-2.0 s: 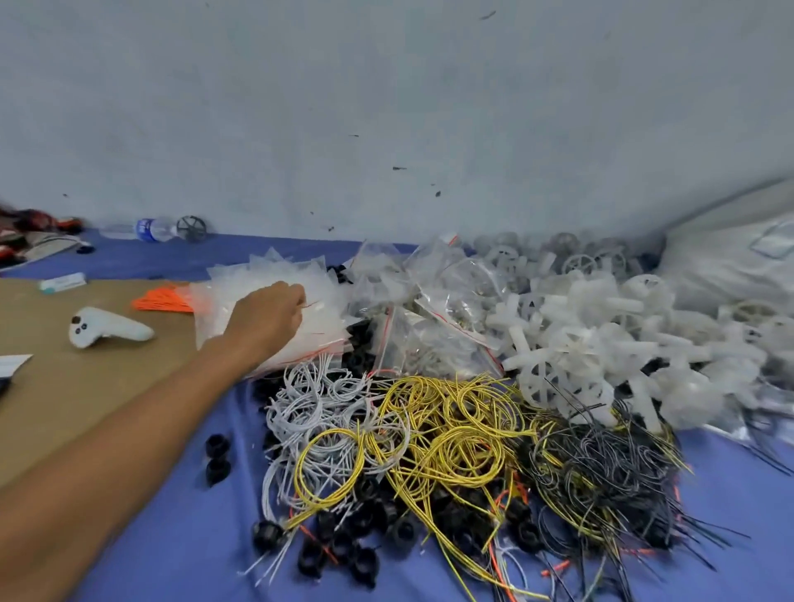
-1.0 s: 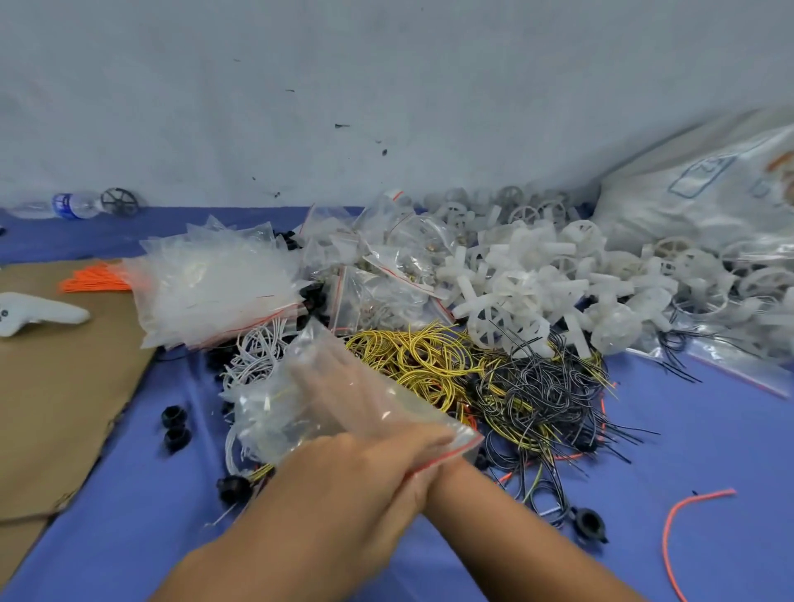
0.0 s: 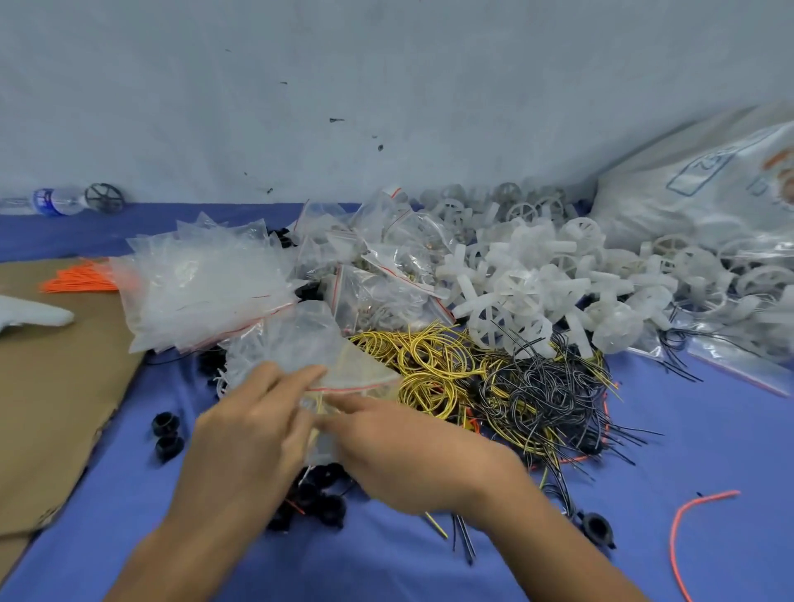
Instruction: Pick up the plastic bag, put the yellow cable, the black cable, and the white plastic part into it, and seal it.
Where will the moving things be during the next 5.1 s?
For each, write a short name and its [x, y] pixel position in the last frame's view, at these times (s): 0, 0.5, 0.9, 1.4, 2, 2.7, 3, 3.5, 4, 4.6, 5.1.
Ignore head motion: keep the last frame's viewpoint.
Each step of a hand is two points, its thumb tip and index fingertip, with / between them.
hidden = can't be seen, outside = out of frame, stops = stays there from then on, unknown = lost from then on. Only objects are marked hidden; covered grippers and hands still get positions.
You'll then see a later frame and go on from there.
clear zip bag with red seal: [308, 366] [310, 371] [310, 364] [318, 371] [333, 370] [351, 386] [351, 386] [342, 380] [340, 378] [354, 389] [351, 396]
coiled yellow cable: [434, 351] [425, 353] [440, 337] [384, 419] [308, 370] [321, 379] [320, 380] [311, 389] [303, 379] [317, 384] [322, 386]
coiled black cable: hidden hidden hidden hidden hidden [532, 360] [548, 326] [325, 390] [313, 379] [320, 384] [318, 395]
white plastic spoked wheel: hidden hidden hidden hidden hidden hidden hidden hidden hidden [550, 291] [495, 475]
left hand: [298, 410]/[324, 369] [325, 374]/[336, 357] [321, 364]/[327, 344] [360, 404]/[375, 360] [332, 404]/[343, 356] [354, 392]/[363, 359] [358, 393]/[366, 353] [368, 413]/[378, 362] [348, 407]/[364, 359] [370, 409]/[378, 365] [392, 428]/[398, 381]
right hand: [340, 441]/[318, 431] [419, 377]/[405, 357] [472, 311]/[472, 311] [382, 403]/[365, 407] [324, 411]/[330, 403] [512, 362]/[512, 365] [592, 308]/[573, 315] [329, 387]/[316, 384] [341, 400]/[325, 389] [531, 291]/[537, 294] [516, 457]/[496, 459]

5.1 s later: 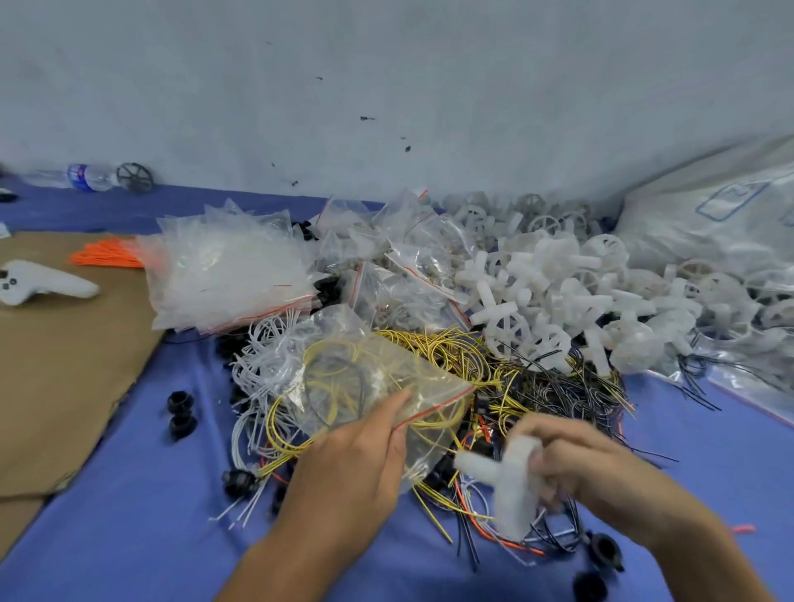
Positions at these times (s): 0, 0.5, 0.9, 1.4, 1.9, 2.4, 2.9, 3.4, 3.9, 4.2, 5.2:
clear zip bag with red seal: [370, 391] [367, 389] [354, 378] [356, 306] [344, 301] [350, 319] [371, 341] [368, 378] [358, 374] [358, 374] [374, 390]
coiled yellow cable: [341, 379] [328, 391] [314, 374] hidden hidden hidden hidden hidden hidden hidden hidden
coiled black cable: [337, 387] [324, 397] hidden hidden hidden hidden hidden hidden hidden hidden hidden
white plastic spoked wheel: [509, 484] [402, 420] [315, 367] [311, 350] [300, 349] [307, 362] [344, 371] [326, 363] hidden hidden hidden
coiled light grey cable: hidden hidden hidden [352, 393] [352, 397] [478, 317] [574, 292] [402, 385] hidden hidden hidden
black plastic cap: [604, 551] [604, 551] [604, 551] [604, 551] [604, 551] [604, 551] [604, 551] [604, 551] [604, 551] [604, 551] [627, 533]
left hand: [408, 427]/[417, 381] [400, 438]/[415, 397] [379, 380]/[399, 339] [319, 231]/[343, 221] [302, 229]/[326, 215] [304, 252]/[328, 235] [333, 288]/[357, 269] [397, 365]/[409, 327] [371, 383]/[403, 327] [366, 363]/[385, 310] [339, 338]/[360, 307]

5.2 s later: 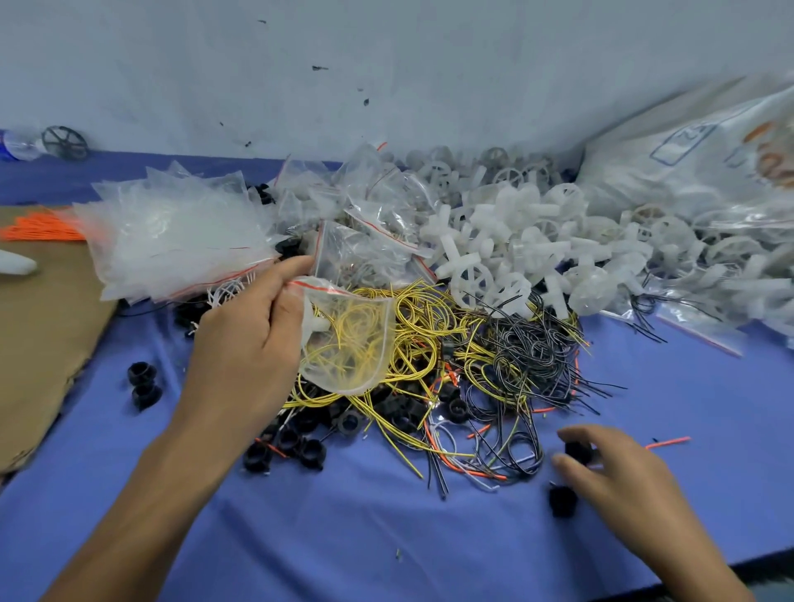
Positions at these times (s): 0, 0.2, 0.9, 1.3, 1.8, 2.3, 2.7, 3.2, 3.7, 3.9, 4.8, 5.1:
clear zip bag with red seal: [335, 338] [338, 341] [329, 340] [331, 341] [332, 339] [306, 318] [296, 319] [277, 294] [282, 289] [281, 288] [270, 291] [268, 297]
black plastic cap: [579, 452] [514, 412] hidden hidden hidden hidden hidden hidden hidden hidden hidden hidden
white plastic part with stem: hidden hidden hidden [533, 285] [479, 293] [342, 338] [297, 315] [267, 304] [264, 302] [265, 298] hidden hidden
small clear bag of hardware: [387, 209] [387, 209] [387, 209] [387, 209] [387, 209] [387, 209] [387, 209] [387, 209] [387, 202] [375, 188] [231, 216] [268, 271]
left hand: [294, 287]/[314, 256] [300, 298]/[321, 266] [315, 318]/[334, 284] [305, 319]/[324, 289] [325, 308]/[347, 287] [318, 337]/[333, 285] [324, 302]/[349, 270] [253, 219]/[257, 212] [258, 251]/[281, 244] [308, 318]/[284, 248] [277, 282]/[264, 218] [275, 305]/[272, 188]
right hand: [556, 462]/[550, 442] [512, 425]/[502, 400] [384, 336]/[360, 333] [543, 295]/[511, 286] [499, 296]/[488, 303] [321, 340]/[302, 329] [324, 342]/[317, 346] [283, 294]/[267, 275] [389, 260]/[390, 247] [411, 208]/[406, 186] [276, 246]/[244, 216] [290, 304]/[287, 328]

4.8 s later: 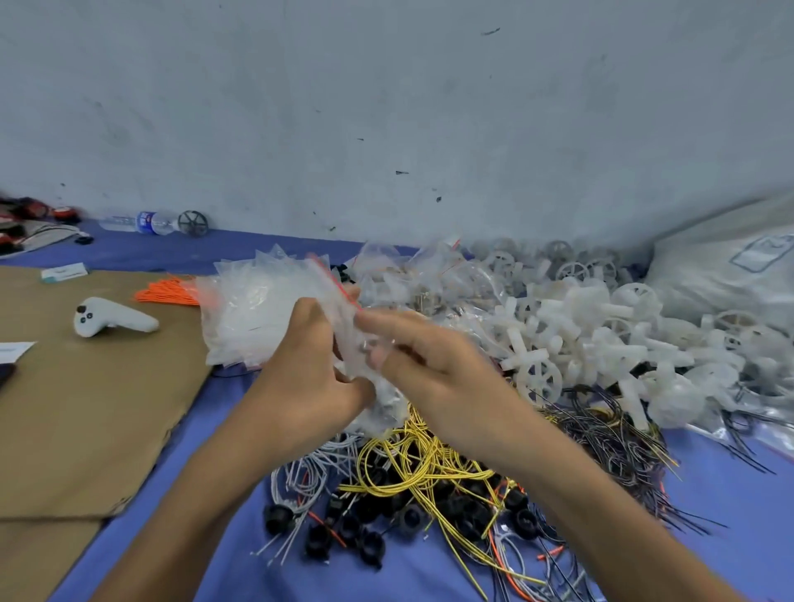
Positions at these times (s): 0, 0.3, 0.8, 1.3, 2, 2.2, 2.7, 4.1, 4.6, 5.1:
clear zip bag with red seal: [366, 385] [361, 388] [374, 388] [378, 354] [440, 522] [447, 525] [440, 546] hidden hidden outside
white plastic spoked wheel: hidden hidden hidden [361, 391] [421, 588] [421, 590] [412, 597] hidden hidden hidden
white plastic part with stem: hidden hidden [371, 410] [361, 371] [418, 558] [418, 560] [416, 567] hidden hidden hidden
small clear bag of hardware: [341, 317] [360, 363] [376, 369] [374, 349] [428, 518] [431, 520] [440, 550] hidden hidden hidden
left hand: [372, 376]/[366, 318] [367, 396]/[377, 295] [353, 399]/[353, 406] [334, 308]/[333, 308] [350, 438]/[348, 401] [372, 422]/[342, 393] [373, 444]/[343, 404] unknown
right hand: [378, 348]/[353, 318] [376, 394]/[374, 418] [366, 342]/[391, 359] [438, 324]/[448, 327] [532, 453]/[537, 460] [491, 429]/[486, 392] [370, 439]/[381, 436] unknown

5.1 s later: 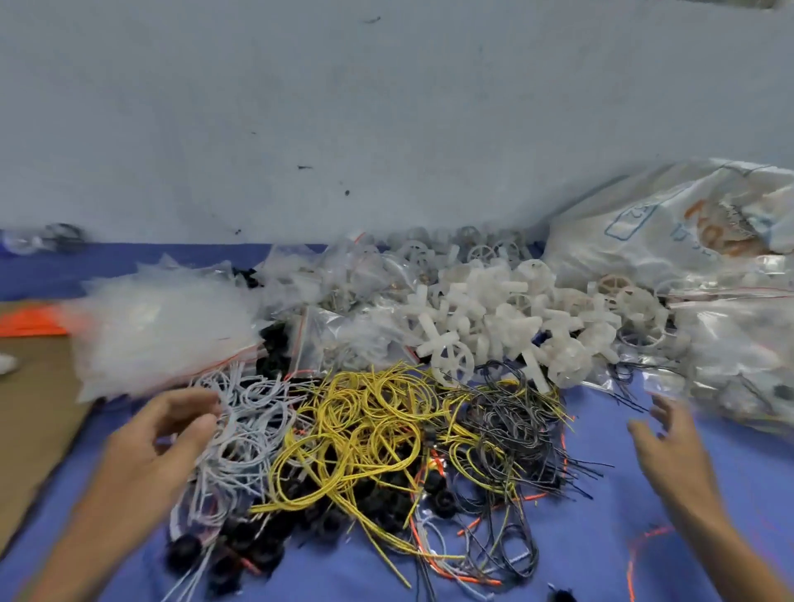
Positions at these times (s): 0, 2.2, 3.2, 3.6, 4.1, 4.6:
clear zip bag with red seal: hidden [300, 405] [274, 385] [280, 389] [215, 402] [259, 428]
coiled yellow cable: hidden hidden [473, 335] [396, 419] [306, 410] hidden

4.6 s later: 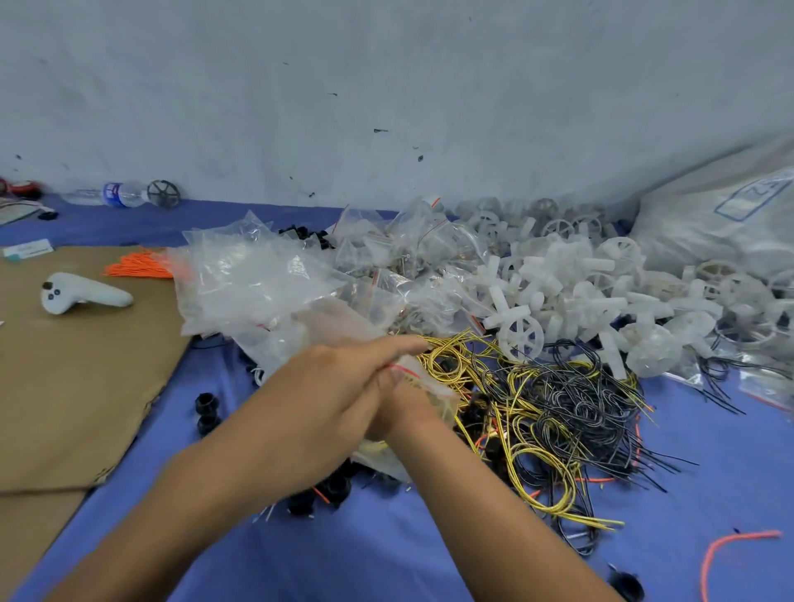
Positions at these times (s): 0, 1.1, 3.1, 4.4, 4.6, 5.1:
clear zip bag with red seal: [347, 372] [379, 353] [381, 364] [260, 297] [274, 294] [331, 387]
coiled black cable: hidden [625, 352] hidden [277, 334] [285, 331] hidden
coiled light grey cable: hidden hidden hidden [379, 330] [454, 279] [412, 386]
left hand: [402, 357]/[441, 328] [359, 306]/[379, 284] [406, 346]/[430, 301] [168, 180]/[203, 172] [196, 182]/[228, 175] [408, 343]/[420, 309]
right hand: [343, 372]/[330, 349] [639, 348]/[628, 347] [413, 350]/[419, 348] [388, 314]/[386, 327] [459, 287]/[443, 298] [417, 381]/[392, 397]

